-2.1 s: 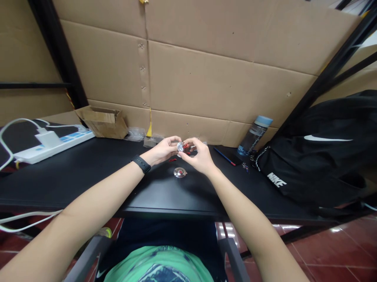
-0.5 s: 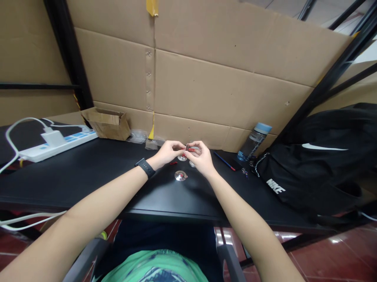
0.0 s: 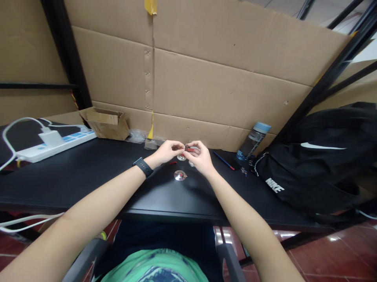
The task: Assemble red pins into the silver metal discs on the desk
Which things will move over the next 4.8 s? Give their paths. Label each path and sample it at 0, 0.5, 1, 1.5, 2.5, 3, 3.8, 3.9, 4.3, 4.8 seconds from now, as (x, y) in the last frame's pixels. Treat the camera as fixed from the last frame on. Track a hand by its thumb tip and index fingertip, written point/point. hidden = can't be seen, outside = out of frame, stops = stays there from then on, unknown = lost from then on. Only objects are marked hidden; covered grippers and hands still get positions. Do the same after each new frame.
silver metal disc with red pins: (187, 148) (188, 147) (187, 148) (187, 148) (178, 168) (180, 172) (193, 163) (193, 163) (193, 161) (190, 151)
left hand: (186, 152)/(186, 151) (187, 150)/(186, 150) (187, 150)/(186, 150) (185, 151)/(185, 151) (181, 151)/(180, 150) (180, 160)/(182, 160) (178, 155)/(179, 155) (178, 155)/(179, 155) (176, 152)/(177, 152) (182, 152)/(181, 153)
right hand: (185, 153)/(190, 147) (186, 152)/(190, 147) (185, 153)/(189, 148) (185, 154)/(188, 148) (180, 176)/(178, 169) (179, 180)/(177, 175) (192, 168)/(189, 162) (193, 169)/(189, 165) (192, 167)/(190, 162) (188, 157)/(187, 149)

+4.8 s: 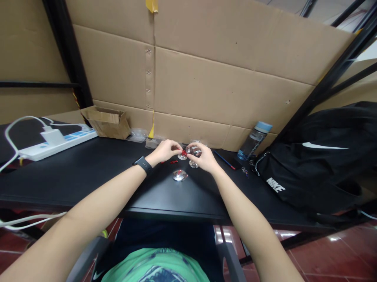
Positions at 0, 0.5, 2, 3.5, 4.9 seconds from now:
silver metal disc with red pins: (191, 150) (188, 150) (188, 149) (183, 156) hidden
left hand: (183, 151)/(182, 152) (185, 152)/(184, 153) (186, 149)/(186, 150) (188, 161)/(190, 158) (179, 153)/(177, 154)
right hand: (189, 156)/(188, 148) (185, 157)/(186, 149) (190, 148)/(189, 149) (190, 155)/(190, 157) (187, 181)/(184, 171)

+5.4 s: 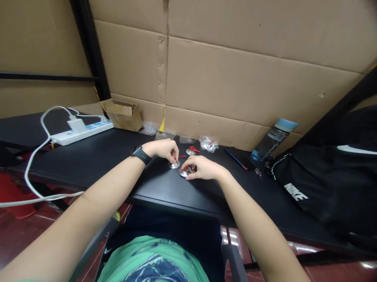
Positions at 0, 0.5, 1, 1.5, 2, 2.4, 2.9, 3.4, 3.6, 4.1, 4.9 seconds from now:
silver metal disc with red pins: (187, 169) (192, 164) (198, 148) (196, 141) (195, 142) (191, 147) (190, 151) (194, 145) (203, 141) (205, 143) (202, 153)
small clear plastic bag: (164, 136) (164, 136) (164, 136) (164, 136) (164, 136) (171, 133) (171, 135) (184, 135) (188, 143) (200, 167) (198, 168)
left hand: (175, 164)/(177, 162) (177, 166)/(179, 166) (181, 157)/(184, 155) (193, 142)/(190, 133) (192, 141)/(189, 136) (173, 136)/(173, 129) (164, 137)/(165, 136) (179, 137)/(180, 137) (193, 156)/(196, 155) (194, 172)/(199, 170) (190, 174)/(199, 172)
right hand: (188, 179)/(182, 171) (192, 169)/(187, 162) (194, 155)/(194, 142) (195, 150)/(195, 134) (193, 147)/(193, 135) (189, 153)/(188, 140) (187, 158)/(184, 146) (192, 153)/(191, 139) (202, 145)/(201, 134) (201, 149)/(199, 137) (200, 162)/(194, 152)

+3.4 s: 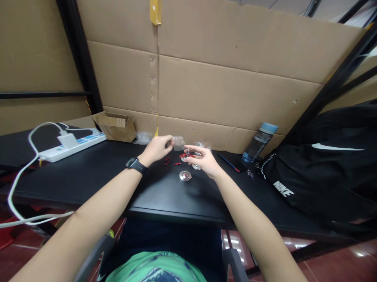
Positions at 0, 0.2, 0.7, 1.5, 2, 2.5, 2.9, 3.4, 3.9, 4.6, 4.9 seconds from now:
silver metal disc with red pins: (188, 153) (196, 149) (198, 150) (196, 160) (201, 164) (200, 166) (198, 167) (198, 166) (196, 167) (194, 166) (193, 166)
small clear plastic bag: (178, 143) (182, 151) (195, 174) (193, 175) (194, 174) (194, 175) (193, 176) (191, 176) (191, 177) hidden hidden
left hand: (173, 146)/(174, 146) (187, 163)/(190, 163) (190, 179)/(195, 177) (186, 182)/(195, 179) (190, 184)/(199, 179) (189, 184)/(198, 180) stops
right hand: (187, 161)/(184, 148) (195, 153)/(194, 142) (195, 156)/(192, 144) (195, 169)/(188, 159) (200, 175)/(200, 170) (200, 176)/(200, 173) (197, 177)/(199, 173) (195, 176)/(196, 171) (197, 175)/(190, 170) (193, 174)/(190, 170) (193, 174)/(190, 170)

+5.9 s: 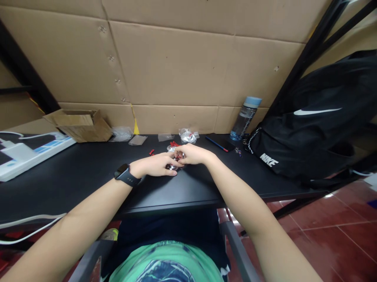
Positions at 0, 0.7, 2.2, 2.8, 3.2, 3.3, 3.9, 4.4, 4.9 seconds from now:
left hand: (177, 174)/(184, 168) (176, 174)/(184, 168) (176, 161)/(177, 160) (178, 166)/(176, 163) (176, 164)/(179, 159) (176, 164)/(179, 156) (174, 164)/(175, 156) (174, 164)/(174, 158) (173, 163)/(174, 160)

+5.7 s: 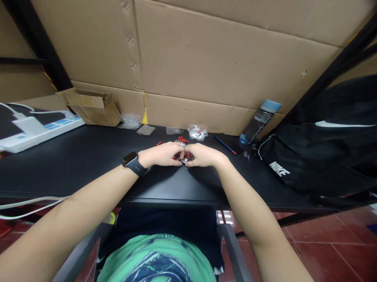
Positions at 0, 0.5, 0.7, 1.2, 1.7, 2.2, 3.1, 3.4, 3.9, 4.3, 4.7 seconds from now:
silver metal disc with red pins: (187, 157) (188, 153) (188, 152) (189, 152) (190, 152) (189, 154) (193, 139) (193, 139) (191, 135) (198, 129) (198, 140)
small clear plastic bag: (183, 164) (182, 159) (182, 158) (182, 160) (182, 161) (182, 163) (186, 147) (187, 145) (182, 129) (193, 146) (188, 154)
left hand: (181, 164)/(182, 160) (177, 159)/(182, 157) (176, 157)/(180, 158) (174, 157)/(183, 159) (176, 158)/(182, 158) (178, 162)/(182, 159) (182, 146)/(182, 148) (181, 146)/(186, 147) (175, 131)/(176, 125) (183, 140)/(190, 142) (185, 163)/(194, 155)
right hand: (188, 165)/(182, 159) (191, 159)/(182, 152) (188, 159)/(181, 152) (188, 159)/(180, 154) (188, 160)/(181, 154) (188, 163)/(182, 156) (190, 145)/(188, 136) (189, 145)/(188, 136) (189, 142)/(188, 133) (194, 134)/(195, 126) (193, 142)/(193, 135)

